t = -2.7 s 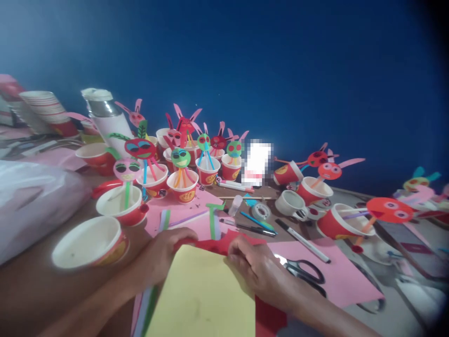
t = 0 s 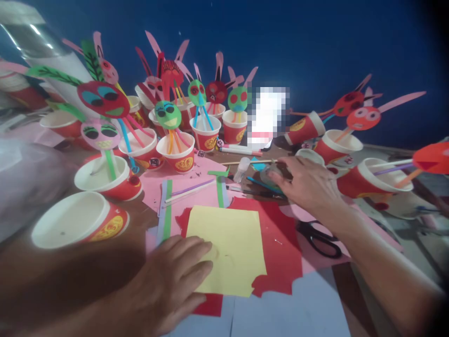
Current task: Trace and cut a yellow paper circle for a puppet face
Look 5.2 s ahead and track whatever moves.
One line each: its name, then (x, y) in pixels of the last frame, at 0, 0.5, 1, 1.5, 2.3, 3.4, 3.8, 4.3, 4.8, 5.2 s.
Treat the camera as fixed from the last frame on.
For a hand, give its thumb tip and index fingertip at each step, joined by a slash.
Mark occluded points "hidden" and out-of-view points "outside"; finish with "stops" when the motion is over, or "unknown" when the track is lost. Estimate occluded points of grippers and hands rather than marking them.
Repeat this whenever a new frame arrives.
clear tape roll: (272, 176) (272, 176) (287, 168) (253, 227) (222, 237) (205, 262) (201, 267) stops
left hand: (203, 292)/(216, 269) (207, 284)/(217, 268) (205, 316)/(217, 266) (207, 315)/(220, 267) (191, 328)/(201, 287) (185, 318)/(196, 281) (182, 315)/(193, 286) (178, 296)/(181, 292) (175, 292)/(181, 289) (180, 301)/(200, 280)
right hand: (272, 173)/(279, 164) (268, 178)/(278, 172) (284, 173)/(293, 159) (262, 237)/(255, 208) (227, 248)/(222, 226) (216, 276)/(204, 247) (214, 279)/(199, 252) (214, 277)/(202, 251) (213, 275)/(202, 251) (214, 279)/(207, 251)

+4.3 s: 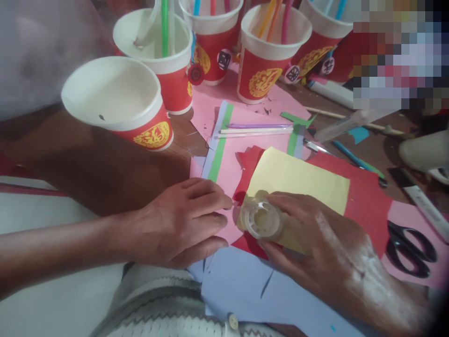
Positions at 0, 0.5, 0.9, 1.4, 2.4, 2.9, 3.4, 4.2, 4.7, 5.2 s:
left hand: (225, 234)/(223, 231) (225, 231)/(226, 229) (232, 242)/(257, 231) (234, 234)/(255, 230) (231, 236)/(256, 230) outside/(276, 257) (278, 334)/(282, 256) (236, 203)/(234, 201) (240, 205)/(235, 210) (232, 204)/(231, 209)
right hand: (268, 233)/(267, 202) (266, 230)/(268, 202) (267, 235)/(271, 204) (276, 235)/(273, 205) (279, 233)/(272, 209) (283, 235)/(271, 210) (282, 234)/(269, 208) (284, 236)/(273, 209) (285, 238)/(276, 212) (285, 234)/(271, 212)

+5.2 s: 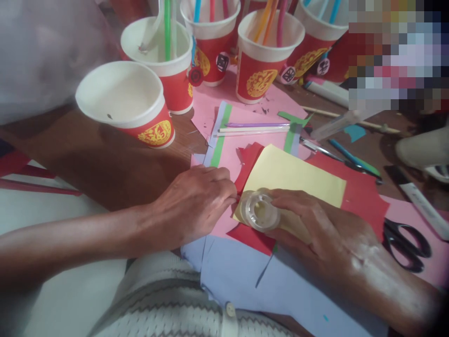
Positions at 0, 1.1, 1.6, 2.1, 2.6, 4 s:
left hand: (230, 198)/(229, 203) (234, 261)/(237, 251) (248, 285)/(248, 266) (238, 255)/(246, 256) (233, 237)/(255, 233) (277, 283)/(269, 217)
right hand: (278, 226)/(266, 205) (272, 224)/(268, 202) (275, 221)/(267, 203) (275, 223)/(266, 205) (280, 222)/(265, 206) (396, 180)/(384, 184)

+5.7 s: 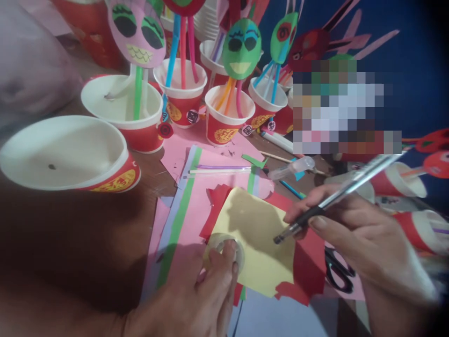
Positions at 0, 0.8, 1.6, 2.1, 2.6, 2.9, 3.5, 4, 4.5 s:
black pen with clear barrel: (340, 194) (286, 198) (289, 262) (292, 320) (260, 326) (246, 329) (249, 321) stops
left hand: (224, 314)/(237, 267) (229, 317)/(239, 268) (232, 289)/(249, 261) (231, 307)/(239, 270) (231, 330)/(242, 274) outside/(239, 273) (247, 328)/(240, 267) (242, 329)/(237, 274) (244, 325)/(240, 271)
right hand: (306, 214)/(307, 205) (295, 218)/(278, 214) unknown

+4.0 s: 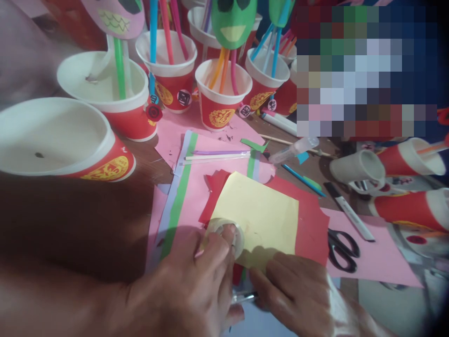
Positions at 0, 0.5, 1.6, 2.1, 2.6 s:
black pen with clear barrel: (246, 297) (248, 296) (343, 186) (329, 189) (301, 193)
left hand: (240, 306)/(236, 256) (242, 302)/(238, 253) (240, 294)/(237, 250) (238, 305)/(236, 251) (230, 297)/(232, 253)
right hand: (259, 285)/(251, 275) (267, 289)/(255, 278) (337, 199)/(327, 193) unknown

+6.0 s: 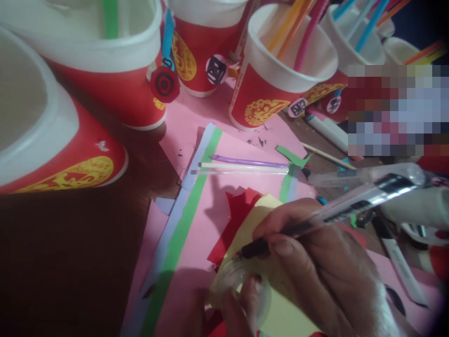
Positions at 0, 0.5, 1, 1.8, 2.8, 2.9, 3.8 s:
black pen with clear barrel: (333, 210) (406, 280) outside hidden hidden hidden hidden
right hand: (268, 239)/(267, 243) (310, 276)/(304, 266) outside outside outside outside outside

